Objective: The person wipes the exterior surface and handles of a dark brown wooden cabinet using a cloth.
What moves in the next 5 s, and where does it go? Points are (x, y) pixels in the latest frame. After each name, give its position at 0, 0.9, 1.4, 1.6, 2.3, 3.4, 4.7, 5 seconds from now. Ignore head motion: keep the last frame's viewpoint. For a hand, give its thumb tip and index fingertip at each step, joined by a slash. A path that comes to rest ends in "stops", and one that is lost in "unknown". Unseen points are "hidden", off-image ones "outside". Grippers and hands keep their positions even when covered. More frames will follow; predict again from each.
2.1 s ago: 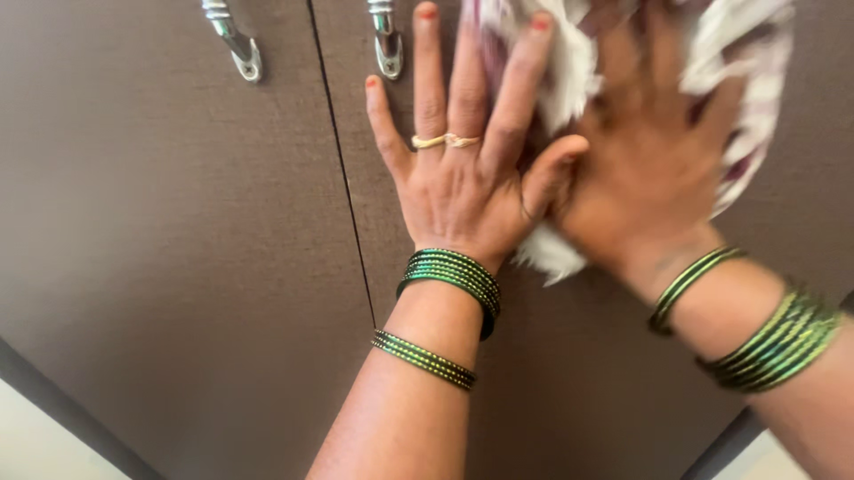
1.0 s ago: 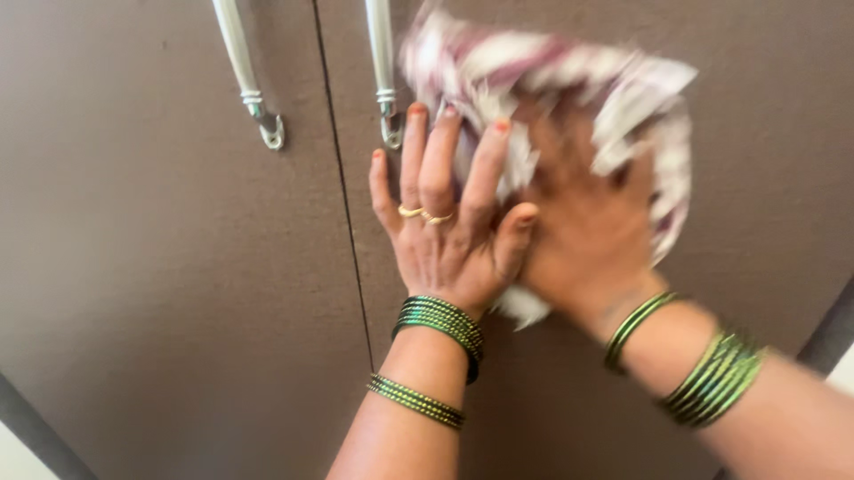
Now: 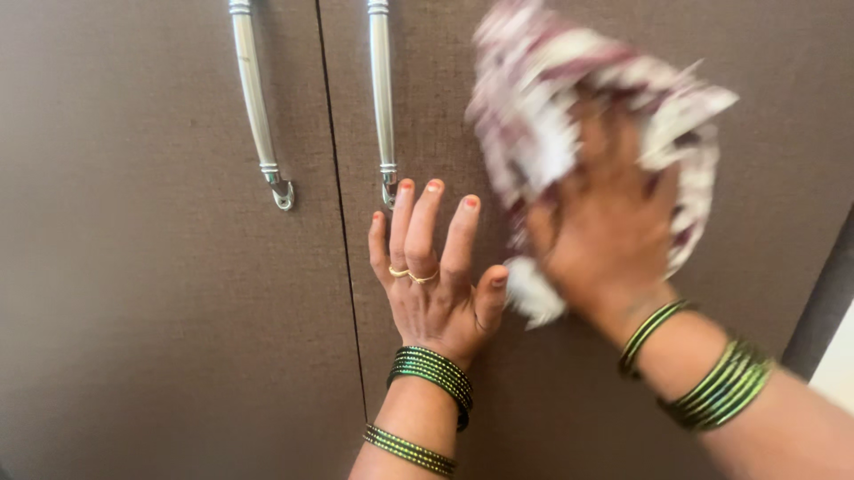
white and maroon striped cloth: (594, 140) (697, 110) (663, 338) (769, 224) (650, 231) outside outside outside
left hand: (503, 268)/(472, 200) (552, 261)/(530, 194) (539, 259)/(515, 192) (547, 265)/(527, 195) (533, 268)/(496, 205) (555, 447)/(545, 399) outside outside
right hand: (540, 201)/(574, 182) (639, 135)/(682, 99) (625, 384)/(609, 330) (734, 273)/(732, 214) (614, 272)/(608, 216) outside outside outside

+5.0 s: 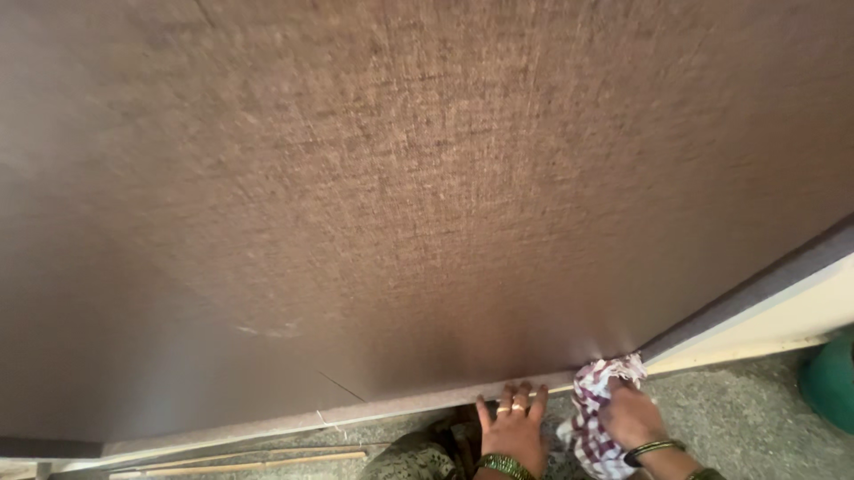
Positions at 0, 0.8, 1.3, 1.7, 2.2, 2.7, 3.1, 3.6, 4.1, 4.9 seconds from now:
white and maroon striped cloth: (602, 407) (588, 389) (507, 391) (531, 390) (521, 391) (485, 409) (500, 403) (439, 423) (564, 378) (439, 402)
left hand: (547, 438)/(538, 384) (540, 421)/(522, 360) (510, 414)/(508, 363) (531, 425)/(556, 371) (483, 429)/(521, 376) (470, 420)/(473, 378) (483, 409)/(487, 377) (426, 434)/(429, 392) (566, 408)/(571, 370) (439, 429)/(423, 392)
right hand: (601, 408)/(609, 395) (589, 396)/(601, 391) (509, 401)/(505, 391) (565, 412)/(572, 389) (565, 410)/(561, 388) (569, 415)/(525, 381) (562, 394)/(539, 379) (510, 430)/(472, 400) (616, 395)/(612, 383) (493, 419)/(478, 392)

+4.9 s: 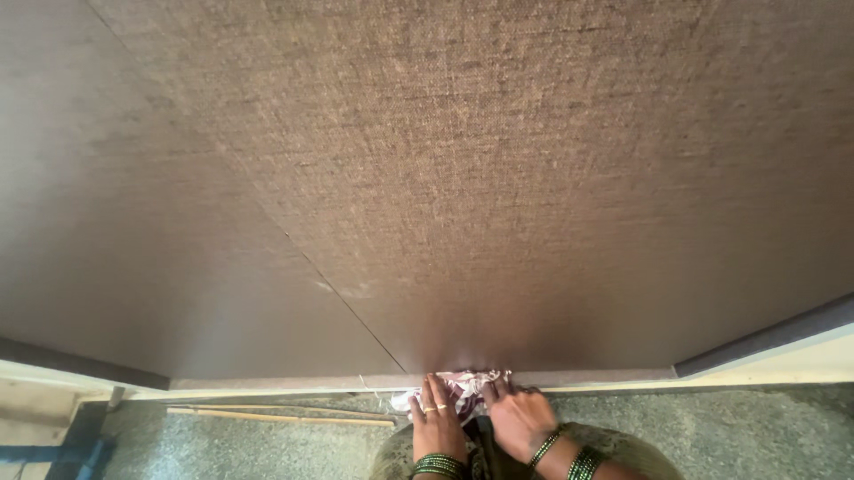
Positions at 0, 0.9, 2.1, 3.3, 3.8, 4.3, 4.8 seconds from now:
white and maroon striped cloth: (458, 393) (574, 384) (372, 395) (308, 408) (187, 423) (226, 418) (257, 416)
left hand: (455, 419)/(443, 381) (569, 418)/(561, 372) (424, 404)/(398, 372) (345, 405)/(309, 386) (216, 406)/(192, 399) (259, 411)/(234, 396) (288, 421)/(258, 393)
right hand: (509, 417)/(497, 389) (603, 408)/(605, 405) (428, 406)/(406, 377) (367, 377)/(305, 376) (367, 387)/(308, 385) (368, 394)/(311, 386) (330, 390)/(264, 394)

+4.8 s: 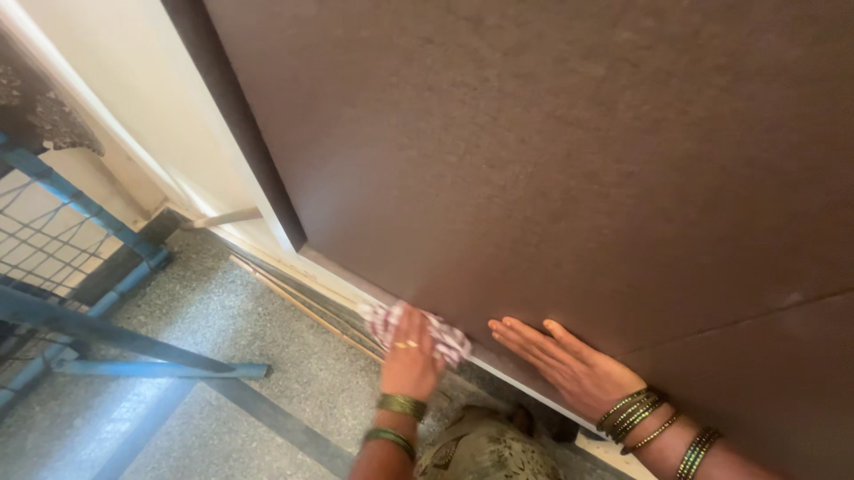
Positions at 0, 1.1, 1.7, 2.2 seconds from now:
white and maroon striped cloth: (415, 333) (468, 347) (393, 309) (544, 388)
left hand: (439, 354)/(424, 314) (446, 322)/(439, 332) (348, 274)/(376, 257) (510, 355)/(536, 338)
right hand: (549, 365)/(495, 335) (535, 371)/(492, 337) (533, 375)/(489, 339) (563, 365)/(512, 331)

